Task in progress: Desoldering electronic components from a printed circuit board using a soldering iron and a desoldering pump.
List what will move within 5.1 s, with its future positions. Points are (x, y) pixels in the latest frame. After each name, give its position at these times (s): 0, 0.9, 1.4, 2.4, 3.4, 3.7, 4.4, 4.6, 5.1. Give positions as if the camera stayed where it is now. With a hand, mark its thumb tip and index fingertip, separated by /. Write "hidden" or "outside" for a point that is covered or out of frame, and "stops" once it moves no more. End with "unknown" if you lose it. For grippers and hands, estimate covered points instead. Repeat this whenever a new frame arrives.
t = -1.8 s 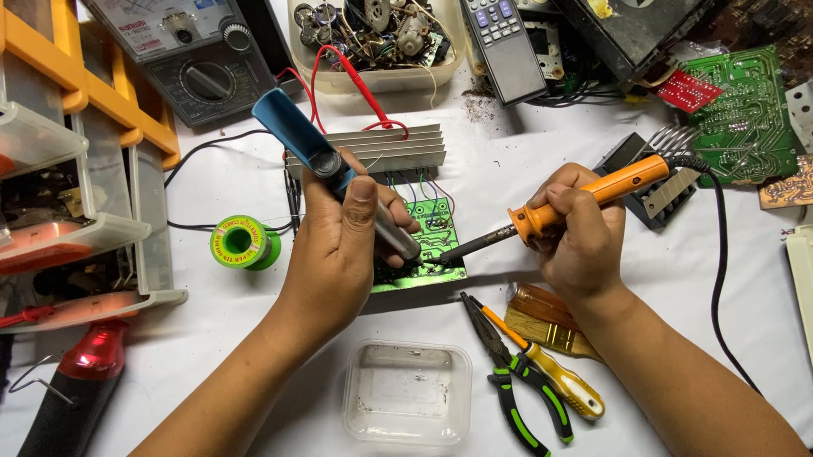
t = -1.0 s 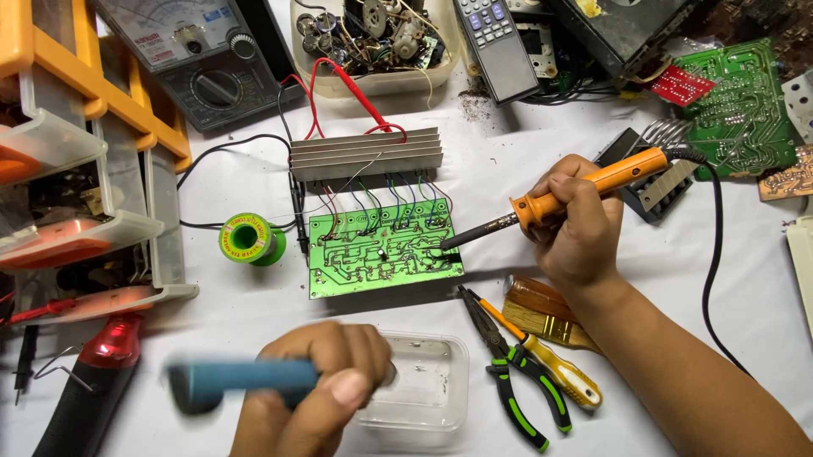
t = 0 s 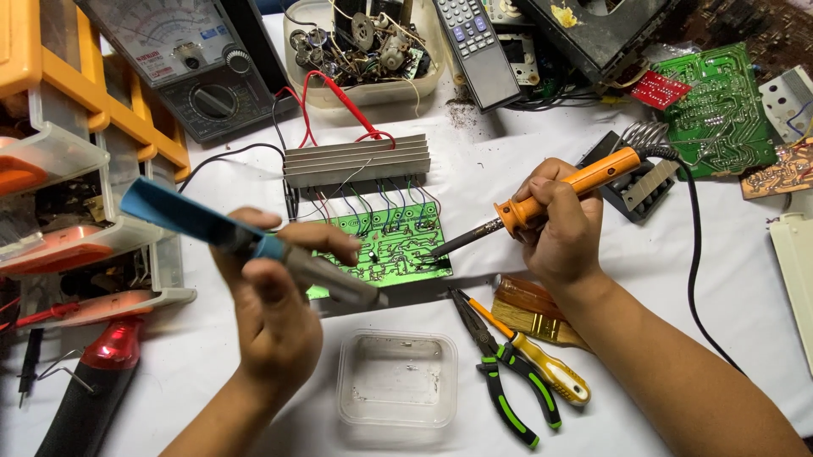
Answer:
orange soldering iron: (551, 202) (539, 199) (536, 198) (535, 197) (546, 191) stops
blue and grey desoldering pump: (258, 245) (290, 223) (291, 222) (298, 224) (266, 224) (292, 355) (301, 395) (306, 390) (281, 388)
left hand: (254, 274)/(275, 238) (292, 230)/(306, 210) (293, 226)/(306, 208) (306, 232)/(315, 215) (278, 235)/(284, 203) (166, 391)/(327, 388) (330, 419)/(344, 390) (287, 417)/(347, 396) (261, 406)/(318, 401)

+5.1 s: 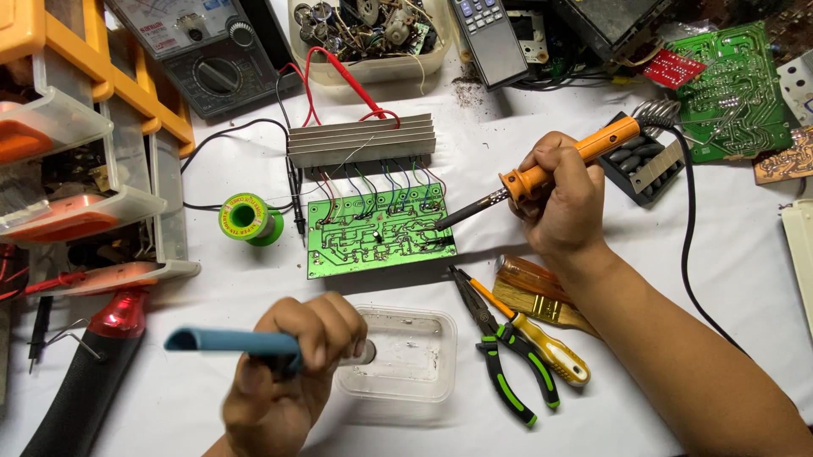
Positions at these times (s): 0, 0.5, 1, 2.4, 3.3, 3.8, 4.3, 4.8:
orange soldering iron: (553, 170) (553, 170) (553, 170) (540, 177) (531, 178) stops
blue and grey desoldering pump: (277, 348) (295, 347) (288, 370) (275, 168) (273, 170) (276, 169) (278, 173) (292, 180)
left hand: (256, 362)/(313, 364) (237, 436)/(332, 358) (273, 382)/(318, 392) (296, 173)/(302, 162) (295, 176)/(301, 163) (298, 177)/(303, 163) (296, 177)/(307, 171) (309, 185)/(323, 177)
right hand: (545, 151)/(537, 168) (545, 150)/(536, 169) (546, 151)/(538, 167) (529, 165)/(518, 180) (521, 164)/(512, 180) stops

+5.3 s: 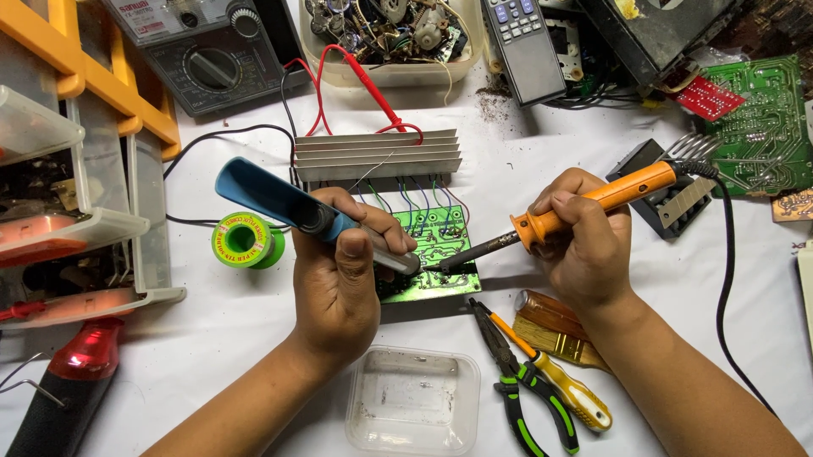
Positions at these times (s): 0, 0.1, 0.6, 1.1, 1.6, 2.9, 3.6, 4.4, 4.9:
orange soldering iron: (572, 215) (571, 214) (585, 208) (589, 211) (588, 211) (598, 212) (605, 209) (606, 208) (616, 203)
blue and grey desoldering pump: (327, 222) (327, 223) (266, 229) outside (308, 393) (296, 188) (267, 186) (263, 356) hidden
left hand: (354, 236)/(359, 218) (356, 236)/(360, 218) (293, 254)/(306, 192) outside (327, 444)/(332, 364) (305, 193)/(326, 180) (270, 191)/(297, 176) (284, 383)/(261, 325) (303, 320)/(279, 269)
right hand: (561, 199)/(548, 216) (561, 200)/(547, 217) (576, 186)/(560, 205) (580, 191)/(568, 211) (581, 194)/(573, 209) (592, 194)/(573, 212) (601, 191)/(585, 206) (604, 190)/(595, 201) (617, 185)/(600, 199)

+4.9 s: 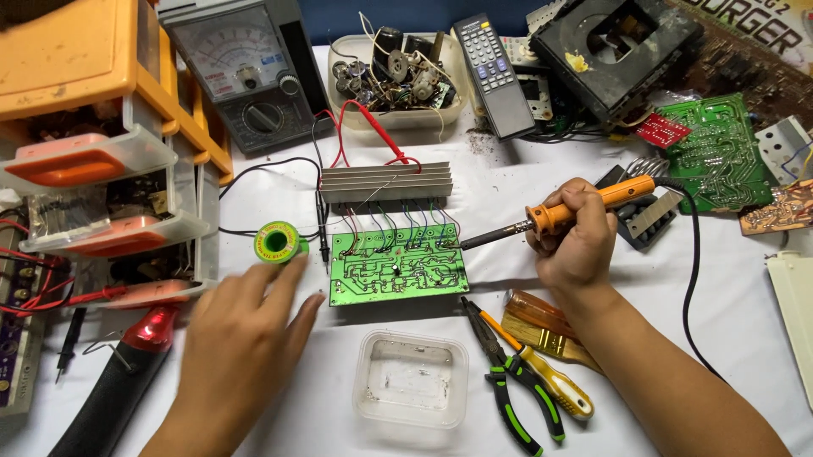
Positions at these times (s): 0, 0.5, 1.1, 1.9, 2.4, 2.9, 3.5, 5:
orange soldering iron: (572, 209) (572, 208) (568, 214) (565, 215) (553, 214) (547, 214) stops
left hand: (319, 299)/(303, 257) (352, 191)/(351, 188) (386, 238)/(380, 239) (380, 243)/(375, 241) (372, 247)/(364, 247) stops
right hand: (571, 195)/(559, 207) (569, 190)/(557, 207) (567, 200)/(556, 213) (561, 201)/(551, 216) (548, 202)/(537, 216) (540, 202)/(530, 216) (533, 203)/(525, 218) (533, 201)/(526, 215)

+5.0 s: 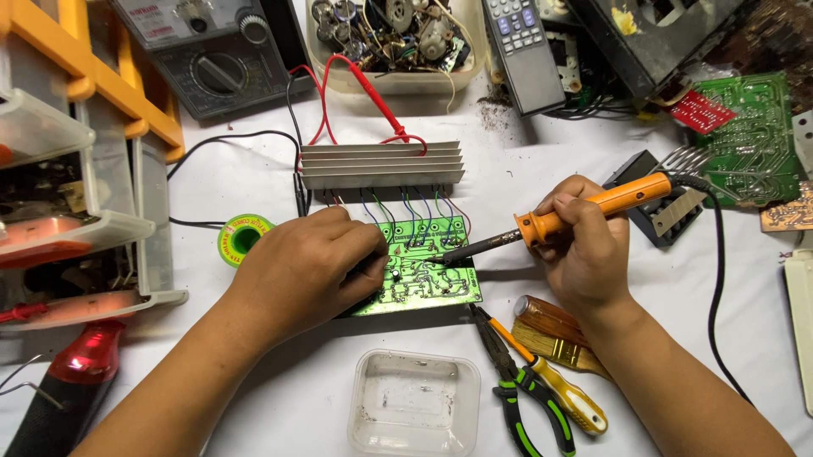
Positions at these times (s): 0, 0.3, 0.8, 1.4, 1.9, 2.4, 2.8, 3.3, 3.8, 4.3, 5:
left hand: (373, 254)/(363, 259) (382, 263)/(373, 255) (384, 261)/(379, 250) (386, 261)/(379, 252) (388, 265)/(381, 253) (392, 267)/(378, 259) (393, 266)/(378, 260) (391, 269)/(379, 263) (390, 267)/(383, 257) (394, 270)/(380, 264) (394, 263)/(382, 257)

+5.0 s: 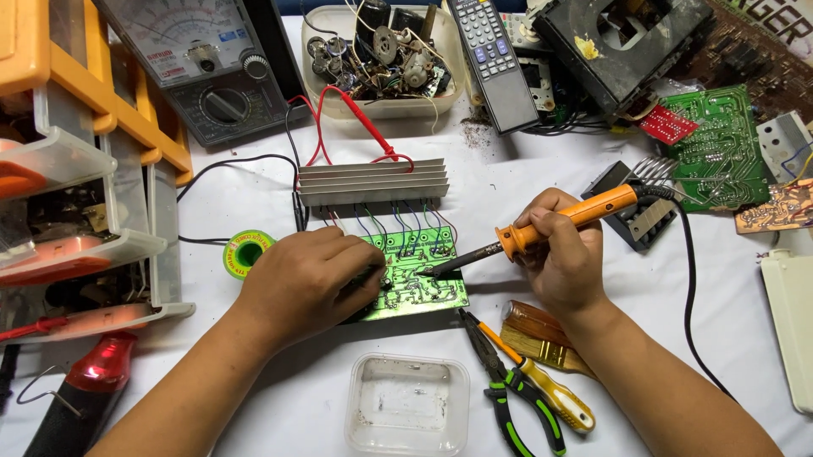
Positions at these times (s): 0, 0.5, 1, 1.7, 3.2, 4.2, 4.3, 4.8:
orange soldering iron: (546, 227) (555, 230) (551, 229) (550, 230) (567, 224) (561, 228) stops
left hand: (385, 272)/(373, 266) (377, 270)/(375, 267) (384, 280)/(378, 274) (387, 282)/(377, 277) (359, 248)/(362, 251) (378, 277)/(369, 280) (383, 282)/(372, 282) (387, 282)/(376, 284)
right hand: (535, 216)/(526, 231) (543, 218)/(536, 233) (538, 214)/(530, 232) (535, 215)/(528, 233) (554, 210)/(544, 226) (550, 212)/(541, 230) stops

